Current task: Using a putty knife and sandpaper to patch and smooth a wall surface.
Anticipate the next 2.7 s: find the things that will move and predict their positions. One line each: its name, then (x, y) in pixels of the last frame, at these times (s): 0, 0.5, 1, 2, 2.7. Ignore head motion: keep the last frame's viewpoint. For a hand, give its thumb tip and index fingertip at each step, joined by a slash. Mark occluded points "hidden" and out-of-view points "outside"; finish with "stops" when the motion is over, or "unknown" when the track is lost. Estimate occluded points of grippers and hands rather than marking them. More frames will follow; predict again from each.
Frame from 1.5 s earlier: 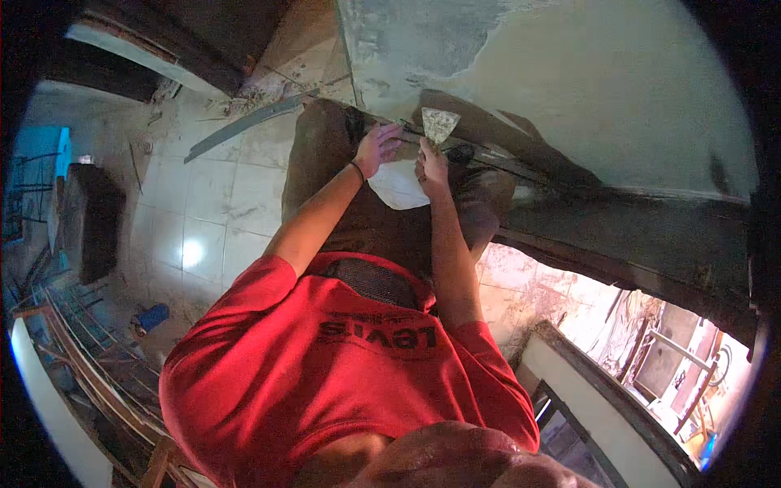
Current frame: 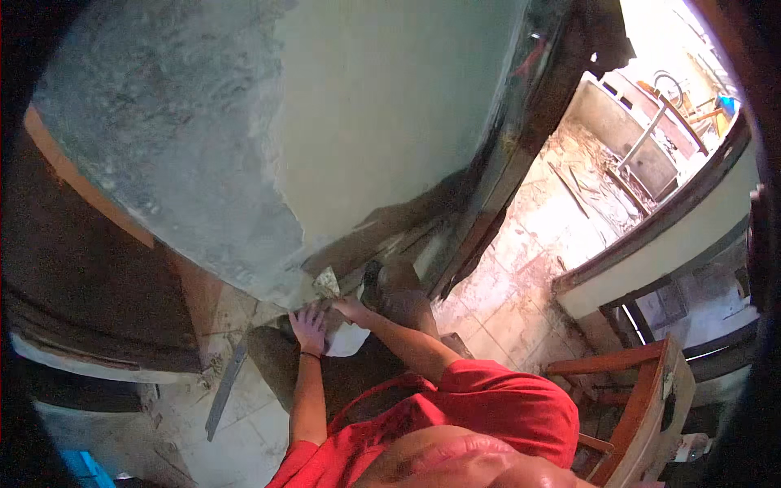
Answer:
metal putty knife: (328, 285) (329, 281) (326, 287) (328, 286) (361, 289)
left hand: (291, 311)/(308, 302) (297, 312)/(309, 302) (307, 312)/(314, 307) (313, 308)/(321, 303) (299, 317)/(310, 305)
right hand: (332, 305)/(334, 310) (331, 304)/(339, 306) (333, 306)/(340, 314) (336, 308)/(344, 310) (363, 312)/(367, 309)

